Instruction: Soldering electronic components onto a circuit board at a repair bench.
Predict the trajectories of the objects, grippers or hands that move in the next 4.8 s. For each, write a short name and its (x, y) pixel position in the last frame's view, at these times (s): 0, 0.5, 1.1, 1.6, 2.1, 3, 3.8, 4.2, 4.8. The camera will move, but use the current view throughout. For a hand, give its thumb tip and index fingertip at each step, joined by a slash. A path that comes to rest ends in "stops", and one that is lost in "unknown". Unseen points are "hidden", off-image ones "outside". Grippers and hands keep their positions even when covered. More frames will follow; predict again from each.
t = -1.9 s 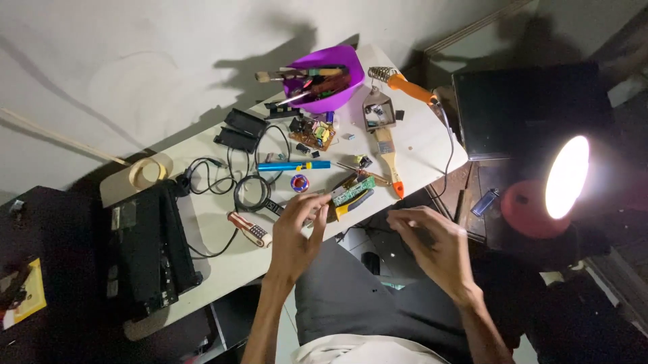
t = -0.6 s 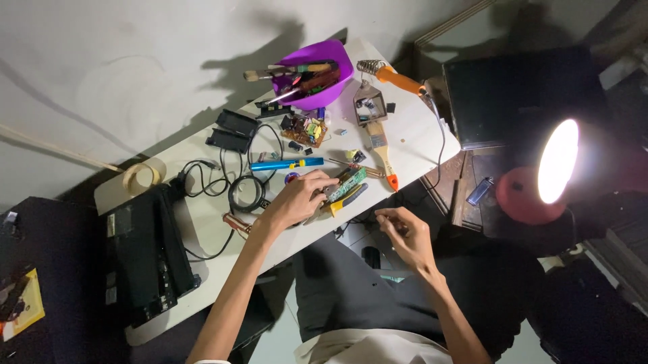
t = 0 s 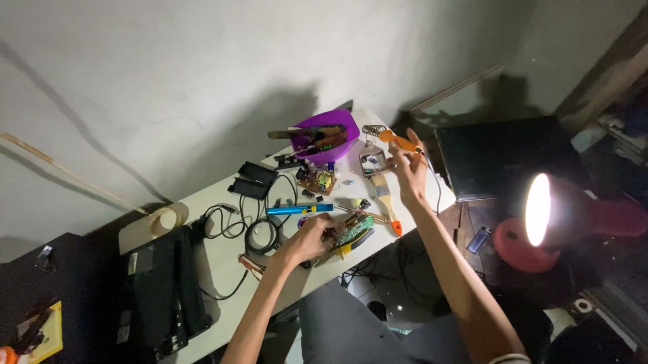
orange-handled soldering iron: (393, 139) (426, 157) (408, 268) (412, 269) (407, 271) stops
left hand: (335, 239)/(344, 231) (343, 229)/(341, 229) (347, 229)/(345, 226) (344, 227)/(351, 224) (340, 234)/(352, 223) (348, 235)/(345, 228) (347, 236)/(348, 231) (338, 236)/(352, 224) (340, 242)/(350, 228)
right hand: (390, 145)/(408, 137) (431, 169)/(429, 158) (422, 276)/(419, 267) (426, 281)/(419, 267) (418, 282)/(412, 268) (419, 285)/(413, 271) (419, 282)/(414, 268) stops

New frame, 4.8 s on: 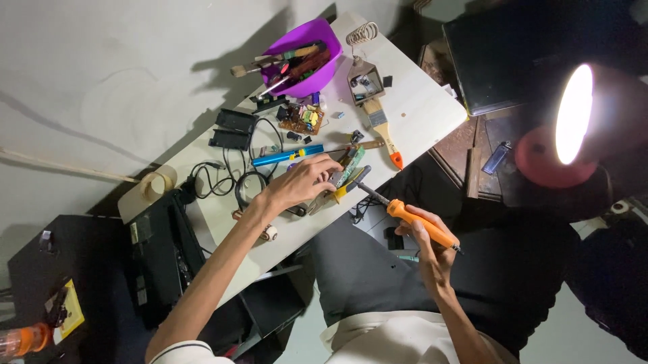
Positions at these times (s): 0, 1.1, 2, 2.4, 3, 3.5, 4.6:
orange-handled soldering iron: (403, 212) (398, 212) (393, 212) (389, 214) (386, 219) stops
right hand: (416, 221)/(411, 205) (411, 221)/(405, 205) (406, 220)/(401, 205) (399, 225)/(395, 209) (389, 233)/(390, 216) (385, 232)/(386, 217) (383, 233)/(384, 218)

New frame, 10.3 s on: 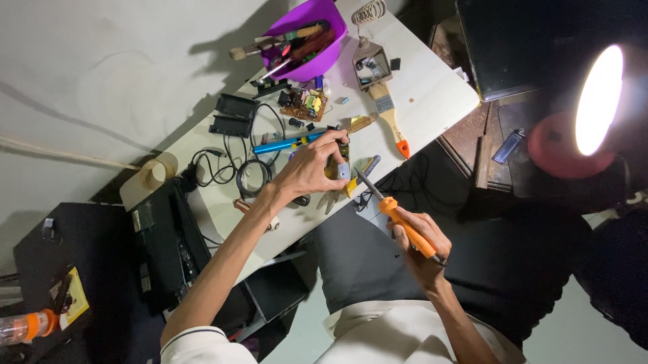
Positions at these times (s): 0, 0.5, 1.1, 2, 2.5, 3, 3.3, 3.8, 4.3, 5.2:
orange-handled soldering iron: (393, 211) (394, 218) (391, 221) stops
right hand: (396, 225)/(399, 210) (399, 232)/(401, 217) (395, 236)/(397, 220) (394, 238)/(395, 223) (393, 237)/(394, 223) (393, 236)/(393, 223) (393, 235)/(394, 221) (395, 234)/(396, 220) (395, 235)/(396, 220) (389, 241)/(390, 226)

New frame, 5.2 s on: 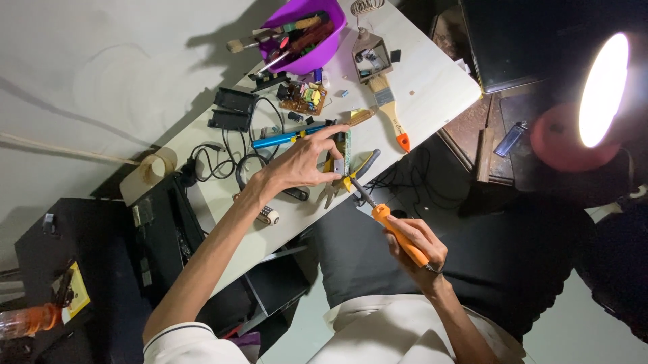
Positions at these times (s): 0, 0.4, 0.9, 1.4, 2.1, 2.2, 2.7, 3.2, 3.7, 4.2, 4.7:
right hand: (387, 234)/(388, 219) (387, 234)/(388, 219) (389, 232)/(389, 219) (391, 230)/(391, 218) (388, 231)/(389, 218) (387, 235)/(386, 220) (392, 228)/(391, 214) (401, 225)/(401, 208) (394, 220)/(397, 203) stops

